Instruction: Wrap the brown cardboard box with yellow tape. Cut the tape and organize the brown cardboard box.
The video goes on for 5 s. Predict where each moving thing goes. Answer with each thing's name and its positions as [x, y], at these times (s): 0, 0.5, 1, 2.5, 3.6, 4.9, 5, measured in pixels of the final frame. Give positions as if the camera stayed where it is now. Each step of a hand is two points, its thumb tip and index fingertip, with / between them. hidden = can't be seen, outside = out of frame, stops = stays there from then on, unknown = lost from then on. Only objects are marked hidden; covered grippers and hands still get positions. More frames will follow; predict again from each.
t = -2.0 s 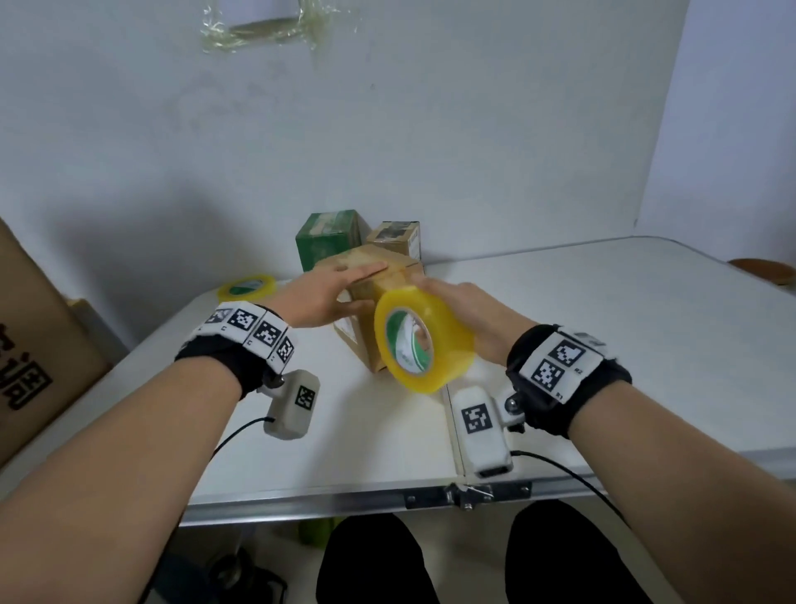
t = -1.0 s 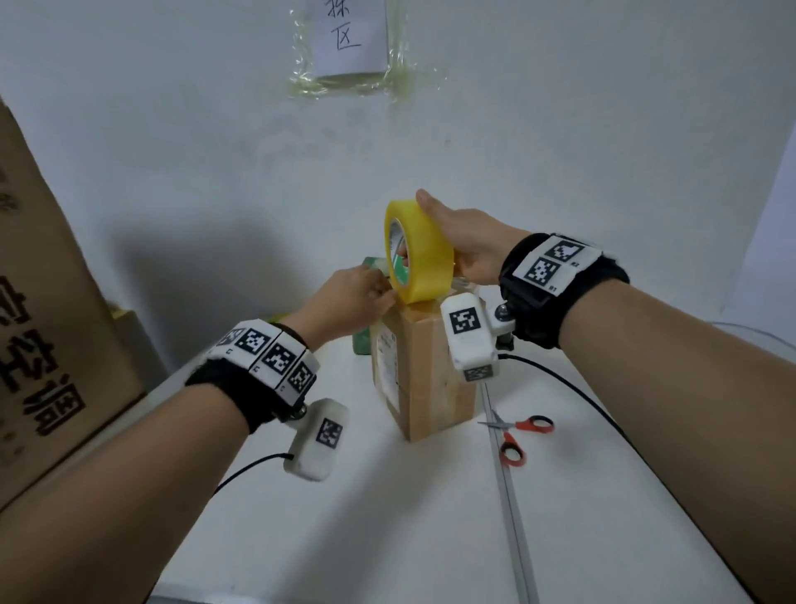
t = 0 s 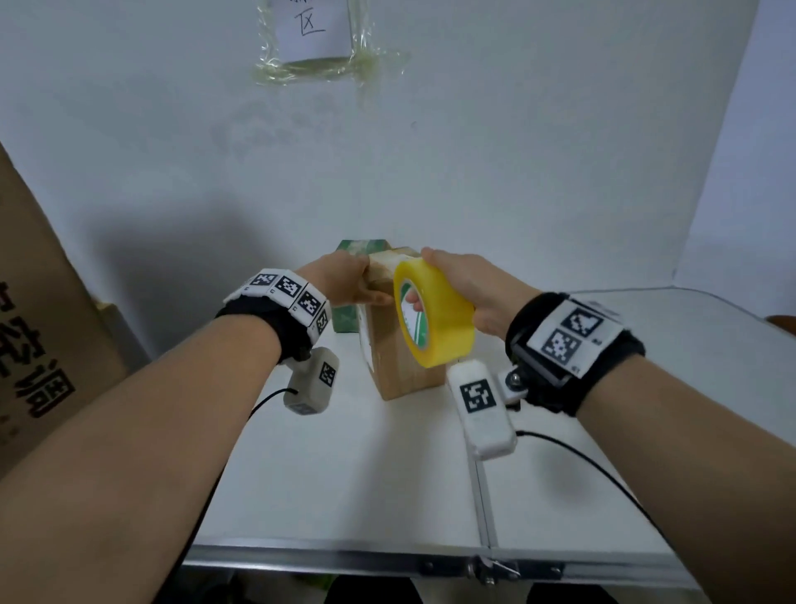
brown cardboard box with white label: [396, 334] [404, 316] [401, 312] [401, 311] [403, 305] stops
yellow tape roll: [433, 311] [426, 365] [424, 370] [421, 363] [421, 363] [400, 364] [399, 362]
red-handled scissors: [477, 399] [477, 399] [477, 399] [474, 397] [415, 258] [403, 256] [403, 255]
left hand: [390, 298]/[365, 278] [394, 299]/[367, 270] [393, 266]/[378, 269] [411, 278]/[407, 255] [402, 258]/[402, 247] [404, 309]/[400, 321] [402, 309]/[401, 320]
right hand: [423, 250]/[411, 276] [420, 311]/[404, 342] [411, 308]/[421, 331] [479, 414]/[504, 397] [418, 276]/[415, 256] [413, 263]/[421, 251] [412, 263]/[422, 251]

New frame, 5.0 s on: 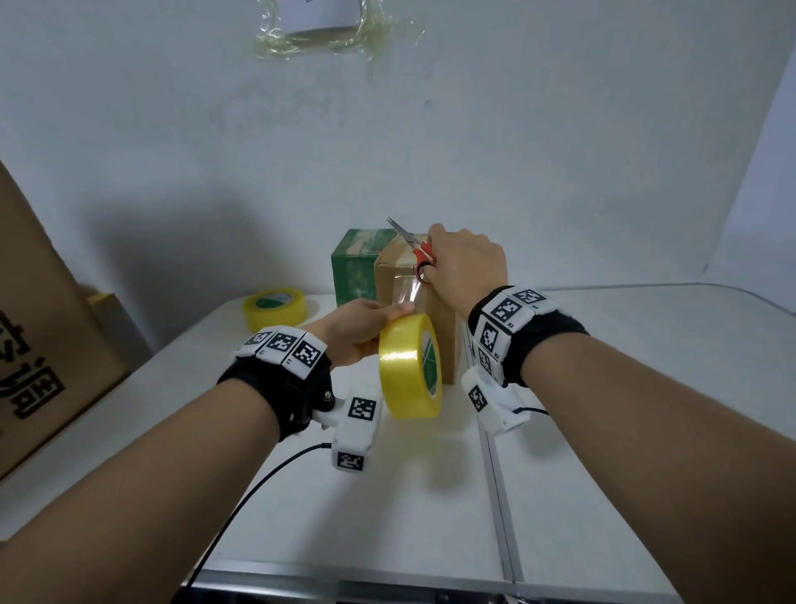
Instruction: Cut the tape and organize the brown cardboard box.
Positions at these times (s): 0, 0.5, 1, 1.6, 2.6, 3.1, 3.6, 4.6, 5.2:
yellow tape roll: [410, 365] [407, 372] [405, 374] [400, 376] [392, 382] [380, 399] [371, 403] [366, 408] [377, 400]
red-handled scissors: [417, 248] [439, 231] [472, 322] [446, 312] [487, 366] [505, 406] stops
left hand: [415, 307]/[413, 319] [410, 317]/[415, 322] [414, 314]/[415, 320] [415, 318]/[412, 324] [404, 328]/[407, 326] [391, 339]/[399, 334] [388, 342]/[388, 335] [380, 328]/[383, 322] [397, 324]/[392, 324]
right hand: [427, 256]/[437, 244] [440, 251]/[441, 238] [452, 329]/[473, 336] [438, 320]/[453, 322] [490, 371]/[513, 363] [470, 372]/[475, 366] [390, 328]/[391, 330] [386, 327]/[389, 311] [398, 331]/[403, 340]

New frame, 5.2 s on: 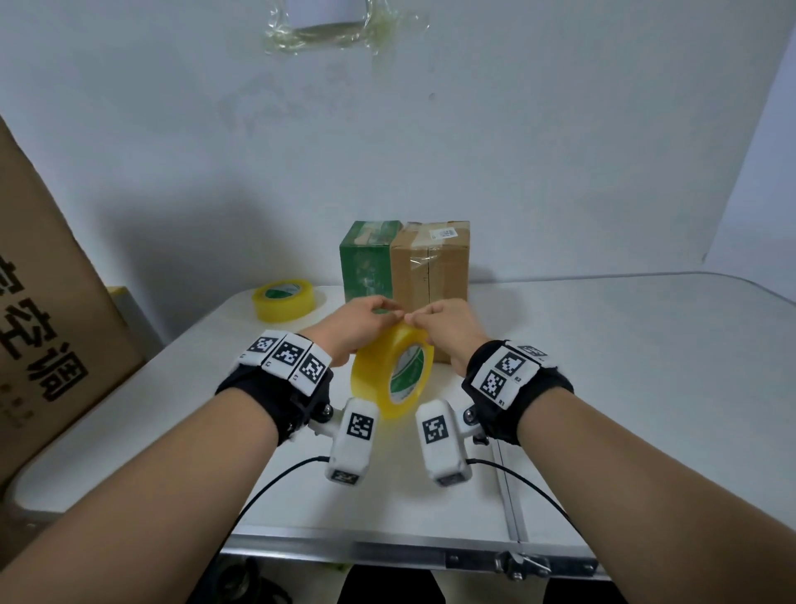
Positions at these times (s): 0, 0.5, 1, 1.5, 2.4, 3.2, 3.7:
brown cardboard box with white label: [432, 276] [432, 276] [430, 286] [433, 286] [466, 280] [584, 252] [519, 264]
yellow tape roll: [393, 371] [309, 334] [303, 321] [303, 321] [303, 321] [303, 321] hidden
left hand: [406, 309]/[401, 310] [323, 328]/[315, 311] [401, 240]/[396, 222] [437, 271]/[430, 238] [435, 285]/[434, 239] [447, 283]/[469, 266] [421, 273]/[435, 260]
right hand: [406, 316]/[412, 324] [466, 275]/[452, 254] [436, 235]/[437, 248] [439, 236]/[432, 240] [440, 237]/[487, 233] [548, 262]/[605, 253] [501, 289]/[524, 286]

